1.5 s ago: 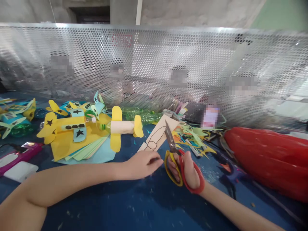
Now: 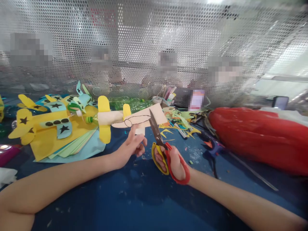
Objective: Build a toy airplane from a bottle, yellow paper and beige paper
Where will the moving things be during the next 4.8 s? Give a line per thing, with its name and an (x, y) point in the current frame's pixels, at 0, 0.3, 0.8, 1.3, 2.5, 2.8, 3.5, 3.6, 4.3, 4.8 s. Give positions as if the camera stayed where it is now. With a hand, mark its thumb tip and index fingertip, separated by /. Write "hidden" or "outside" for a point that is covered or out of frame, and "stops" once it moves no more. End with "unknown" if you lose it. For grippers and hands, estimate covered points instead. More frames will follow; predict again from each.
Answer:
beige paper with propeller outline: (137, 120) (136, 120) (125, 121) (128, 129) (130, 134) (129, 130) (126, 121) (124, 119) (119, 122) (119, 121)
left hand: (145, 133)/(142, 122) (140, 121)/(145, 131) (140, 119)/(130, 137) (140, 125)/(130, 144) (142, 130)/(132, 151) (141, 128)/(132, 148) (135, 120)/(130, 138) (134, 118)/(131, 136) (139, 126)/(138, 141) (141, 127)/(140, 139)
right hand: (173, 146)/(162, 158) (173, 149)/(162, 161) (166, 150)/(163, 166) (166, 151)/(157, 163) (174, 152)/(159, 164) (172, 152)/(161, 164) (167, 144)/(165, 162) (166, 145)/(163, 163) (166, 155)/(152, 169) (166, 157)/(153, 169)

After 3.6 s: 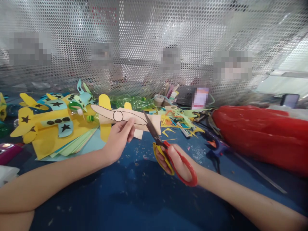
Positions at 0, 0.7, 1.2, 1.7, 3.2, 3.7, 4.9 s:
red and yellow scissors: (164, 147) (163, 153) stops
beige paper with propeller outline: (125, 117) (120, 121) stops
left hand: (135, 117)/(131, 136) (140, 125)/(139, 141) (142, 126)/(141, 138) (141, 127)/(141, 138) (144, 129)/(137, 144) (143, 129)/(136, 145) (144, 131)/(140, 144)
right hand: (168, 145)/(165, 163) (168, 156)/(153, 169) (168, 158)/(154, 169) (167, 157)/(154, 169) (170, 160)/(162, 167) stops

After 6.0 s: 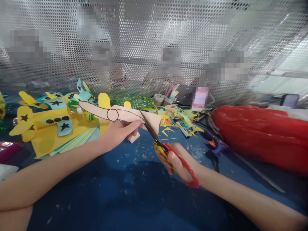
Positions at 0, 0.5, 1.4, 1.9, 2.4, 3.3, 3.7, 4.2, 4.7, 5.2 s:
beige paper with propeller outline: (119, 116) (119, 114) (122, 114) (123, 114) (123, 114) (125, 112) (125, 109) (125, 108) (125, 109) (127, 112)
left hand: (141, 121)/(134, 136) (141, 121)/(134, 134) (143, 126)/(135, 136) (144, 128)/(140, 134) (143, 128)/(140, 134) (142, 117)/(134, 128) (142, 118)/(135, 126) (139, 118)/(135, 125) (140, 118)/(133, 128) (138, 115)/(133, 130)
right hand: (166, 150)/(168, 162) (169, 149)/(166, 163) (168, 152)/(161, 166) (168, 152)/(161, 165) (168, 152)/(167, 163) unknown

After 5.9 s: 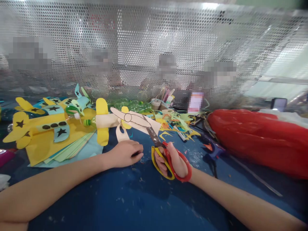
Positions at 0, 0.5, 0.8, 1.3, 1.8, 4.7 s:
red and yellow scissors: (162, 148) (162, 149) (161, 152) (162, 150) (163, 130) (162, 127)
beige paper with propeller outline: (133, 120) (133, 120) (130, 121) (135, 116) (129, 81) (135, 90)
left hand: (142, 154)/(138, 156) (138, 142)/(137, 146) (130, 130)/(136, 131) (138, 118)/(136, 124) (135, 84)/(134, 92) (144, 96)/(143, 102)
right hand: (168, 140)/(162, 160) (168, 141)/(162, 162) (166, 148)/(162, 165) (168, 148)/(163, 162) (163, 131)/(162, 149) (158, 125)/(161, 139)

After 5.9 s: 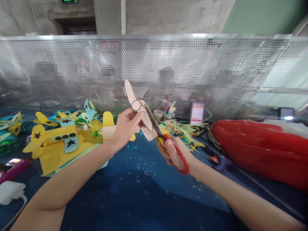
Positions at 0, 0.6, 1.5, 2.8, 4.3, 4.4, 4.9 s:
beige paper with propeller outline: (138, 107) (138, 107) (139, 109) (143, 111) (147, 114) stops
left hand: (144, 112)/(144, 116) (142, 108)/(142, 116) (146, 110)/(143, 116) (150, 114)/(147, 120) (153, 115)/(147, 125) stops
right hand: (162, 137)/(166, 151) (161, 138)/(166, 151) (162, 137)/(153, 155) (165, 140)/(166, 153) (166, 141)/(154, 152) stops

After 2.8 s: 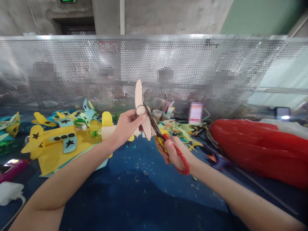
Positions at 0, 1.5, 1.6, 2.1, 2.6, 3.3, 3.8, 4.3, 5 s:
beige paper with propeller outline: (141, 111) (145, 114) (145, 113) (144, 114) (145, 115) (146, 114) (147, 116) (147, 116) (145, 115)
right hand: (163, 139)/(164, 152) (164, 140)/(153, 152) (165, 140)/(153, 152) (164, 141)/(153, 151) (166, 140)/(154, 153) (164, 138)/(161, 153) (168, 136)/(164, 154) (165, 137)/(163, 152) (165, 138)/(162, 150)

